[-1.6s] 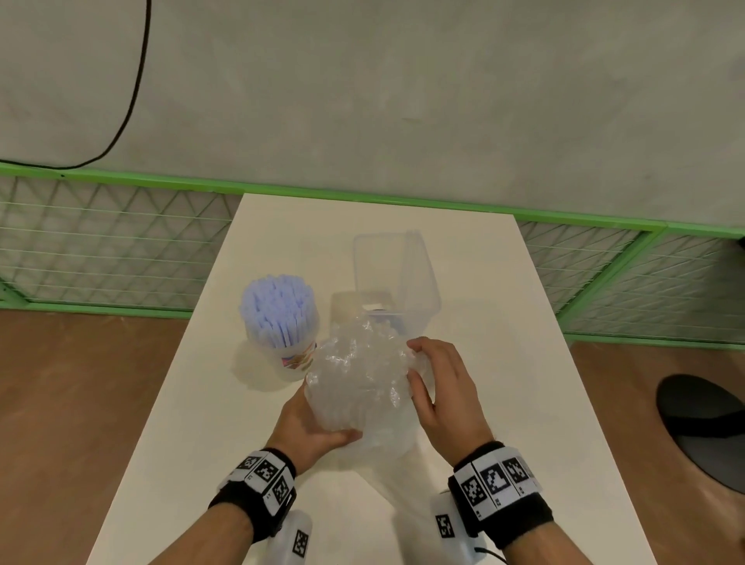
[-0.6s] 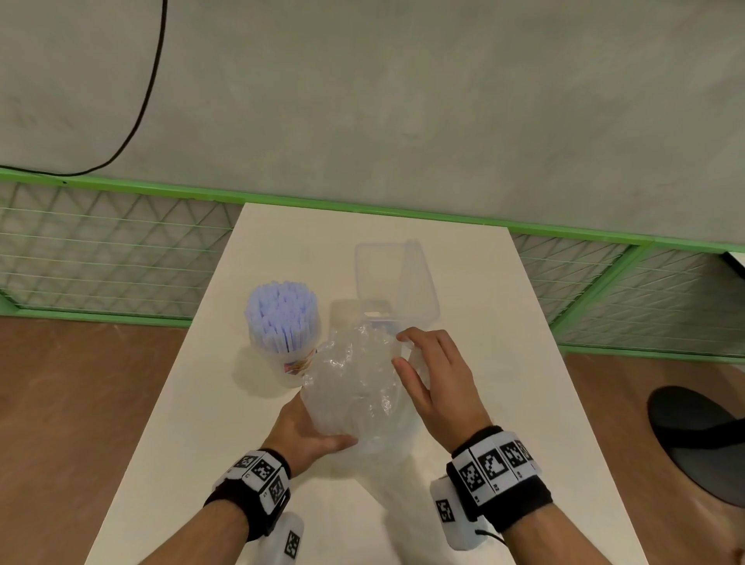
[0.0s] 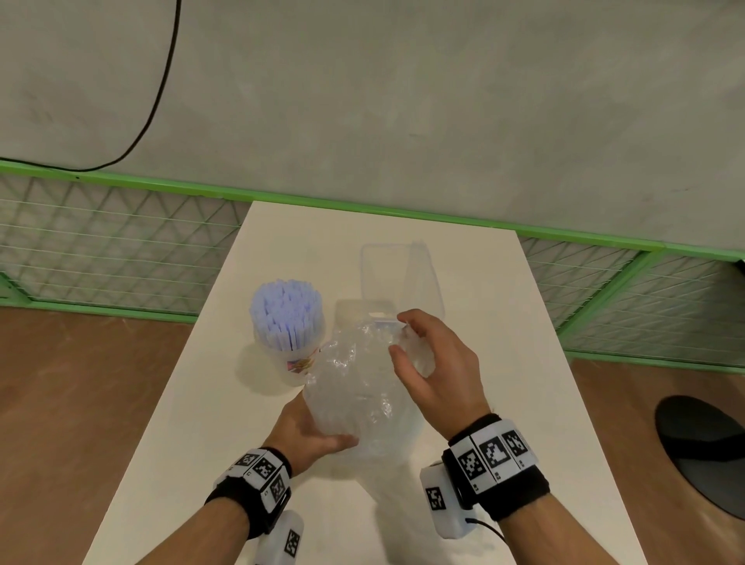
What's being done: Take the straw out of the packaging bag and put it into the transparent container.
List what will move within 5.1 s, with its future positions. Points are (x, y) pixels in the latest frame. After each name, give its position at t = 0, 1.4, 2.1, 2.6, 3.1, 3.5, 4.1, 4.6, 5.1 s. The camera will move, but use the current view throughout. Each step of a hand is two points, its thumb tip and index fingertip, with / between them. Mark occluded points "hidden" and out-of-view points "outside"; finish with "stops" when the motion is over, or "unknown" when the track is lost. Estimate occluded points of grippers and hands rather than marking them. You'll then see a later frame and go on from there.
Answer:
handful of clear straws: (413, 361) (555, 272) (409, 285) stops
right hand: (395, 350)/(399, 318) (597, 183)/(629, 157) (403, 240)/(400, 230) (418, 332)/(391, 306) (401, 373)/(395, 354) (399, 371)/(390, 350) (405, 358)/(392, 336) (400, 351)/(396, 338) (403, 336)/(401, 319)

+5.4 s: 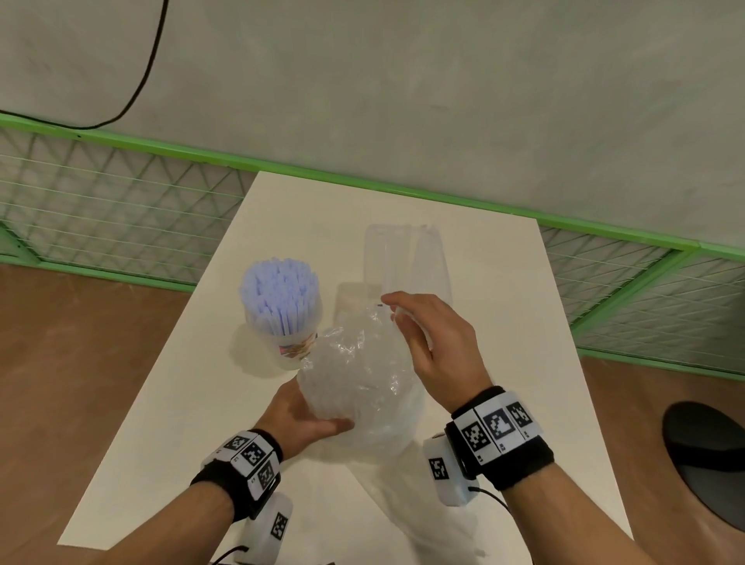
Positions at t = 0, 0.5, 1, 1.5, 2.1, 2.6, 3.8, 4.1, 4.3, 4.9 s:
handful of clear straws: (410, 346) (418, 319) (414, 309) (543, 164) (405, 270) (388, 271) (384, 276) (385, 275) hidden hidden
right hand: (405, 315)/(388, 298) (407, 284)/(415, 259) (405, 257)/(409, 243) (585, 53)/(633, 41) (392, 263)/(396, 213) (373, 237)/(383, 228) (374, 276)/(377, 247) (375, 274)/(374, 236) (386, 284)/(368, 213) (383, 219)/(383, 214)

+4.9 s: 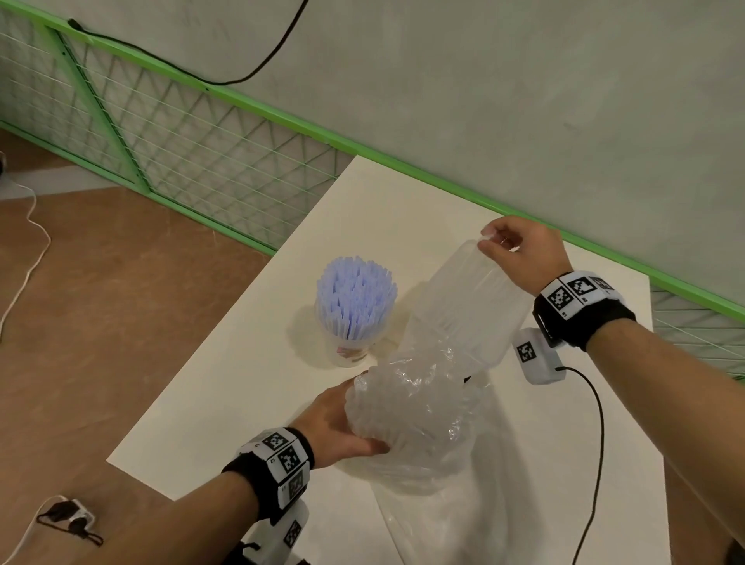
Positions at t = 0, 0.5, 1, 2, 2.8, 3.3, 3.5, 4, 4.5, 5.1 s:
large bundle of clear straws: (410, 411) (410, 411) (410, 415) (404, 413) (400, 404) (399, 403) (400, 401) (401, 402) (399, 395) (399, 393)
handful of clear straws: hidden hidden hidden hidden hidden (476, 415) (479, 407) (511, 393) (686, 354) (522, 289)
right hand: (480, 243)/(482, 237) (473, 243)/(477, 238) (447, 258)/(444, 239) (512, 431)/(486, 365) (451, 417)/(466, 389) (464, 394)/(474, 379) (472, 388)/(478, 358) (521, 353)/(533, 323) outside (569, 235)/(584, 218)

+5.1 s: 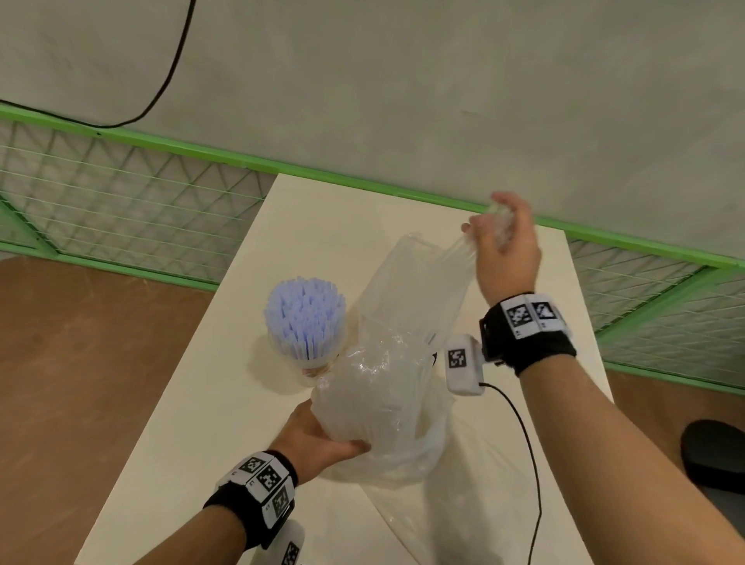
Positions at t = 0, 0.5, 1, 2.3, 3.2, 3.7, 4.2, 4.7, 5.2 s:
large bundle of clear straws: (371, 397) (368, 398) (368, 402) (375, 404) (375, 407) (380, 412) (370, 413) stops
right hand: (483, 215)/(492, 197) (406, 280)/(417, 239) (514, 329)/(489, 301) (456, 284)/(458, 279) (439, 256)/(447, 227) (421, 408)/(417, 350) (417, 396)/(420, 376) (416, 374)/(412, 350) (412, 376)/(424, 367)

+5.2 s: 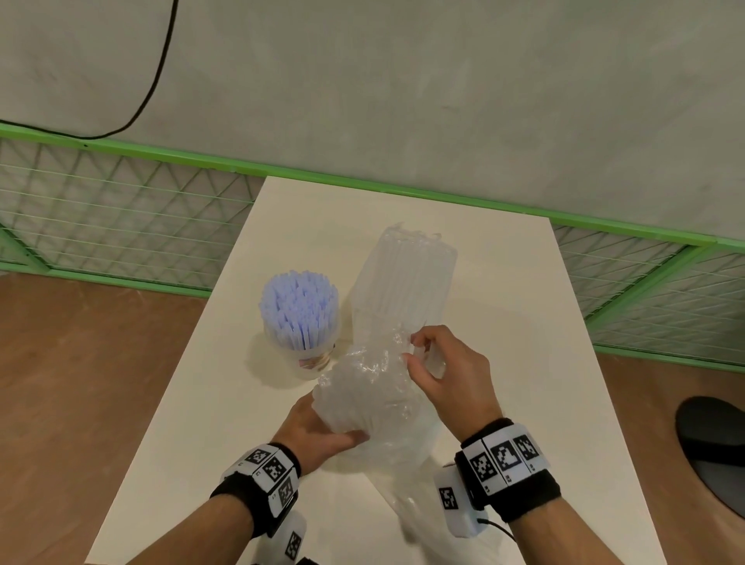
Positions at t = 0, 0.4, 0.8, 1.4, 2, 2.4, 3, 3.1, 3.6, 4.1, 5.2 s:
handful of clear straws: (427, 368) (429, 358) (458, 333) (440, 239) hidden hidden hidden hidden hidden hidden hidden
right hand: (405, 358)/(416, 348) (416, 342)/(413, 325) (455, 285)/(470, 270) (452, 173)/(470, 161) (402, 266)/(398, 243) (383, 270)/(393, 217) (387, 292)/(384, 222) (382, 289)/(384, 219) (371, 287)/(377, 217) (371, 281)/(382, 232) (387, 296)/(386, 228)

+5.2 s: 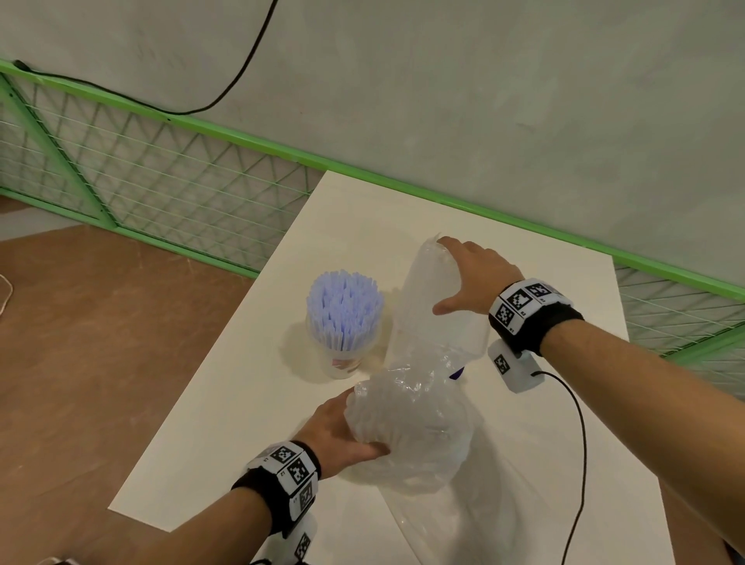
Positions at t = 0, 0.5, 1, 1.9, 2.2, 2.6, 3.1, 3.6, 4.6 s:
large bundle of clear straws: (407, 423) (406, 424) (405, 422) (414, 428) (415, 408) (396, 400) (388, 396) (388, 395) (386, 391)
left hand: (394, 450)/(388, 402) (392, 450)/(389, 403) (392, 452)/(387, 401) (416, 482)/(419, 375) (411, 460)/(407, 367) (398, 456)/(388, 369) (400, 447)/(382, 372) (400, 447)/(383, 374) (406, 437)/(384, 370)
right hand: (431, 311)/(442, 242) (424, 296)/(441, 240) (458, 265)/(454, 231) (409, 483)/(426, 375) (405, 454)/(425, 372) (390, 460)/(427, 341) (426, 443)/(446, 380) (425, 427)/(432, 407) (420, 426)/(426, 421)

